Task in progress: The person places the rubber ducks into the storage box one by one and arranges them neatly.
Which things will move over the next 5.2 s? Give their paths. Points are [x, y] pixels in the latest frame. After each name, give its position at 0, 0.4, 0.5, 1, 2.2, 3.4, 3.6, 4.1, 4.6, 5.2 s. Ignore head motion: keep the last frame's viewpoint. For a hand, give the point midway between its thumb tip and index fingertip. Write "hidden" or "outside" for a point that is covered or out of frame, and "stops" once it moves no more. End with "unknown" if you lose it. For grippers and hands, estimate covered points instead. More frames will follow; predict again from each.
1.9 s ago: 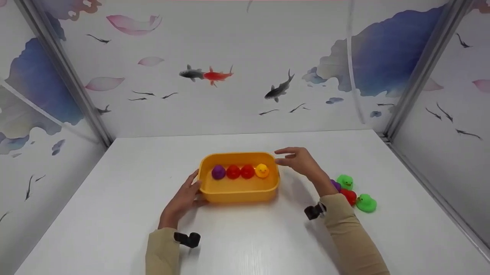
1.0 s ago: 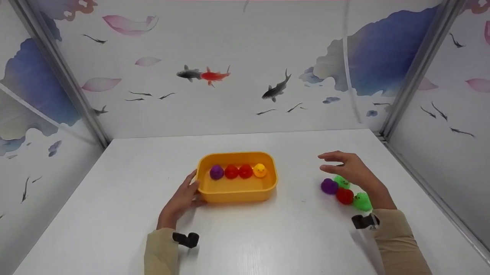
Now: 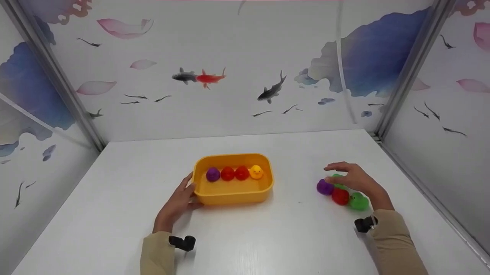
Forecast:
purple rubber duck: [325, 187] [325, 187] [325, 187] [324, 187] [318, 177] [287, 176] [282, 175] [258, 174] [241, 176] [226, 175]
right hand: [327, 176] [324, 179] [324, 179] [323, 183] [319, 174] [290, 173] [285, 173] [263, 172] [245, 175] [229, 174]

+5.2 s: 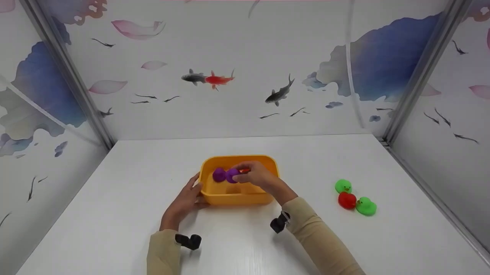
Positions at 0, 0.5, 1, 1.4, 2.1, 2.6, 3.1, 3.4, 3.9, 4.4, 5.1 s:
purple rubber duck: [233, 176] [223, 177] [219, 183] [218, 187] stops
right hand: [236, 175] [226, 177] [223, 182] [221, 185] [222, 184] [235, 182] [265, 177] [289, 169] [319, 157] [349, 154] [350, 174]

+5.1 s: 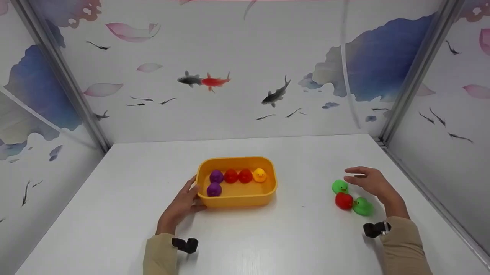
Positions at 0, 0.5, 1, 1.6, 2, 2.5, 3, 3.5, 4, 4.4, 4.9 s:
green rubber duck: [340, 187] [340, 187] [339, 186] [335, 180] [325, 174] [313, 174] [294, 175] [269, 173] [248, 177] [240, 178] [232, 184]
right hand: [347, 175] [345, 182] [343, 186] [338, 178] [328, 172] [316, 173] [297, 174] [272, 172] [252, 177] [243, 177] [236, 183]

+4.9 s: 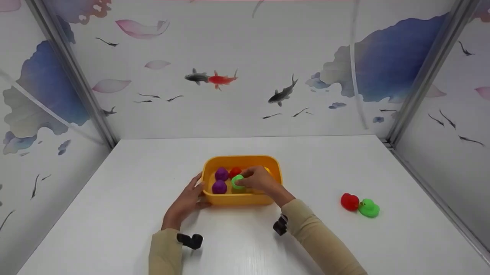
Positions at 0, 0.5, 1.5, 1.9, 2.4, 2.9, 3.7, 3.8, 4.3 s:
right hand: [241, 181] [238, 185] [245, 181] [264, 181] [293, 179] [321, 176] [349, 182] [353, 183] [356, 193]

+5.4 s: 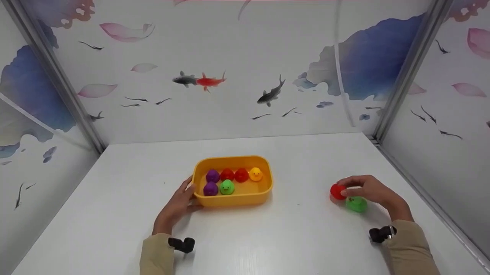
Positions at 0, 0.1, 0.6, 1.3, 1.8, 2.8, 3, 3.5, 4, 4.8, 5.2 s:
red rubber duck: [338, 192] [337, 188] [324, 180] [297, 169] [276, 166] [249, 175] [245, 176] [241, 179] [241, 185] stops
right hand: [342, 189] [341, 186] [328, 178] [302, 166] [280, 164] [253, 173] [250, 174] [244, 177] [244, 181] [244, 183] [252, 175]

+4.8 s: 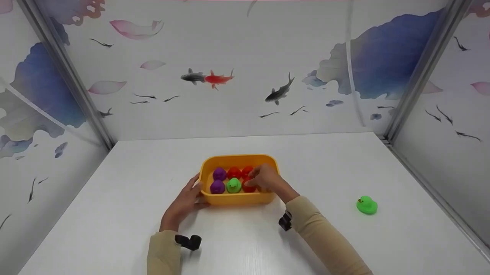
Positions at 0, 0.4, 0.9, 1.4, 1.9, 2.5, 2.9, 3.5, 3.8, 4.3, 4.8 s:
green rubber duck: [367, 205] [367, 205] [367, 205] [367, 205] [367, 205] [367, 205] [367, 205] [367, 206] [367, 205] [363, 197] [355, 188]
right hand: [251, 181] [259, 174] [284, 171] [322, 168] [351, 171] [363, 187] [366, 196] [364, 201] [364, 200] [363, 195] [354, 187]

